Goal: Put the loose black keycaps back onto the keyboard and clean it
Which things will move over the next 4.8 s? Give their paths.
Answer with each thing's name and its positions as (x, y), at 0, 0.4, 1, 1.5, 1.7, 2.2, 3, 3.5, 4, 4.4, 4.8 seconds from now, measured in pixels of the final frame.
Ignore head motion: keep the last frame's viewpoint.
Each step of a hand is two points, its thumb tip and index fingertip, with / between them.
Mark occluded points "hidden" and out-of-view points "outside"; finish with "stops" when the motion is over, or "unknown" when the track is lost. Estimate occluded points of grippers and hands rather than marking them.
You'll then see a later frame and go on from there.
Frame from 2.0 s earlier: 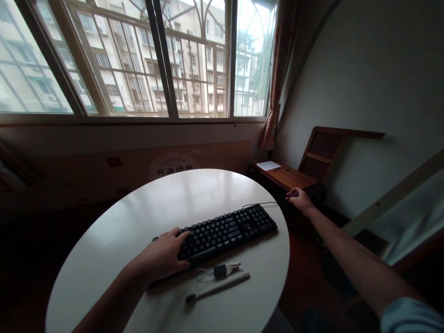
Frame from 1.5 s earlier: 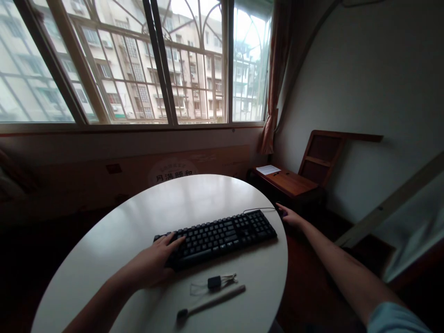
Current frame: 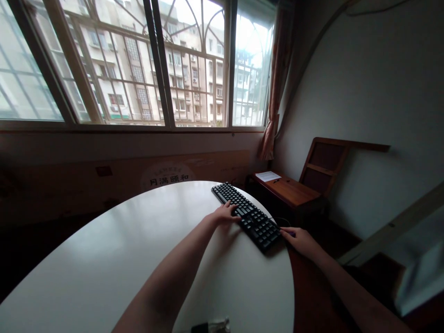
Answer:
purple cloth: hidden hidden hidden hidden (274, 213) (257, 220) (257, 220) (257, 220) (255, 219) (247, 248) (228, 271)
toothbrush: outside outside (226, 329) (257, 262) (257, 257) (254, 255) (254, 255) (254, 255) (254, 255) (241, 239) (218, 268)
wire keycap puller with black handle: (201, 328) (201, 328) (217, 319) (252, 257) (253, 253) (249, 254) (249, 254) (249, 254) (249, 254) hidden hidden
left hand: (241, 220)/(236, 205) (222, 298)/(230, 261) (212, 324)/(217, 332) (251, 252)/(255, 256) (250, 250)/(257, 250) (181, 251)/(189, 251) (153, 255)/(158, 255) (152, 254)/(156, 253) stops
right hand: (280, 232)/(278, 229) (283, 233)/(279, 231) (282, 232)/(280, 231) (279, 221)/(277, 220) (265, 213)/(263, 209) (222, 223)/(218, 216) (180, 297)/(169, 298) (197, 259)/(190, 259) (258, 222)/(252, 215) (248, 254)/(245, 244) (232, 279)/(220, 271)

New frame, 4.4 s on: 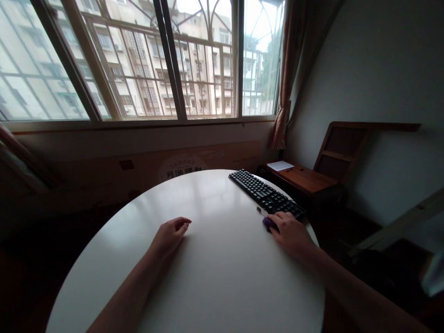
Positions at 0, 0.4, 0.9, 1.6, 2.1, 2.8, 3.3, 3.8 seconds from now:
black wired keyboard: (264, 194) (264, 194) (264, 194) (264, 194) (247, 196) (165, 232) (165, 234) (150, 235)
purple cloth: (269, 224) (252, 243) (235, 308) (232, 297) stops
toothbrush: (263, 215) (244, 238) (214, 307) (224, 302) stops
left hand: (189, 224)/(191, 224) (186, 224)/(189, 224) (189, 226)/(193, 226) (190, 225)/(193, 225) (186, 224)/(191, 224) (196, 239)/(193, 215) (199, 237)/(192, 215) (185, 236)/(178, 215)
right hand: (271, 227)/(267, 219) (259, 246)/(247, 240) outside/(212, 304) (276, 210)/(277, 197) (252, 201)/(258, 192) (239, 187)/(233, 178) (219, 193)/(219, 191) (169, 193)/(161, 195)

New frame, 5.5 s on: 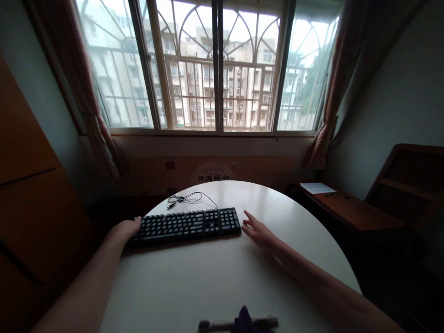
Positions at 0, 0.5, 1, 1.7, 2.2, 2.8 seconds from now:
black wired keyboard: hidden (215, 211) (229, 210) (230, 210) (233, 216) (235, 218)
right hand: (242, 228)/(243, 212) (272, 201)/(265, 204) (295, 197)/(282, 196) (296, 195)/(288, 190) (234, 222)/(237, 196) (232, 230)/(233, 207)

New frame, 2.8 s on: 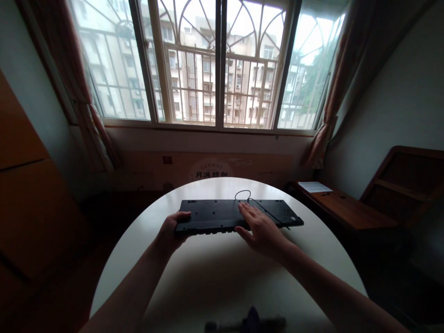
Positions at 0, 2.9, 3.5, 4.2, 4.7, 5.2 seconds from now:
black wired keyboard: (237, 216) (236, 239) (231, 237) (234, 231) (236, 230) (241, 232)
purple cloth: (253, 322) (253, 322) (253, 322) (253, 322) (253, 322) outside
left hand: (188, 212)/(192, 210) (189, 215)/(187, 222) (186, 215)/(185, 221) (190, 213)/(187, 216) (186, 211)/(186, 211) (207, 218)/(207, 212)
right hand: (236, 228)/(237, 205) (245, 204)/(246, 196) (282, 205)/(285, 204) unknown

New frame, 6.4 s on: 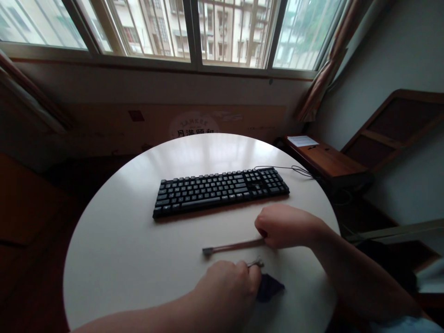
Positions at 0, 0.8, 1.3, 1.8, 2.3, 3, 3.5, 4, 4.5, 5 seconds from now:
black wired keyboard: (221, 192) (223, 188) (229, 197) (224, 191) stops
purple cloth: (267, 288) (246, 270) stops
toothbrush: (243, 245) (246, 216) (237, 171) (180, 187) (178, 182) (195, 185) (247, 175) (295, 161) (290, 169) (280, 179)
left hand: (244, 294)/(249, 292) (214, 186)/(211, 174) (222, 195)/(217, 179) (222, 215)/(227, 200) (206, 215)/(200, 218) (206, 214)/(200, 217) (205, 212)/(200, 217) (205, 210)/(200, 216) stops
right hand: (272, 238)/(270, 238) (261, 224)/(261, 226) (248, 173)/(244, 177) (183, 183)/(176, 185) (183, 178)/(174, 181) (200, 176)/(194, 182) (253, 168)/(246, 173) (296, 161)/(294, 164) (297, 174)/(289, 169) (293, 182)/(283, 177)

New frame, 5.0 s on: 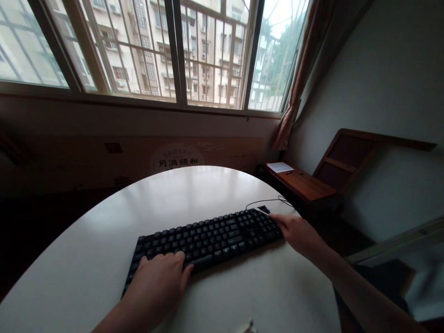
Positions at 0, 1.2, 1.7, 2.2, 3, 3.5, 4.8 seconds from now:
toothbrush: (268, 215) (288, 251) (294, 248) (268, 221) (286, 262) (238, 217) (246, 230)
left hand: (189, 264)/(182, 273) (202, 254)/(200, 229) stops
right hand: (280, 220)/(271, 214) (309, 266)/(292, 251) (319, 263)/(300, 249) (279, 231)/(269, 221) (309, 282)/(288, 265) (246, 225)/(236, 219) (260, 248)/(247, 234)

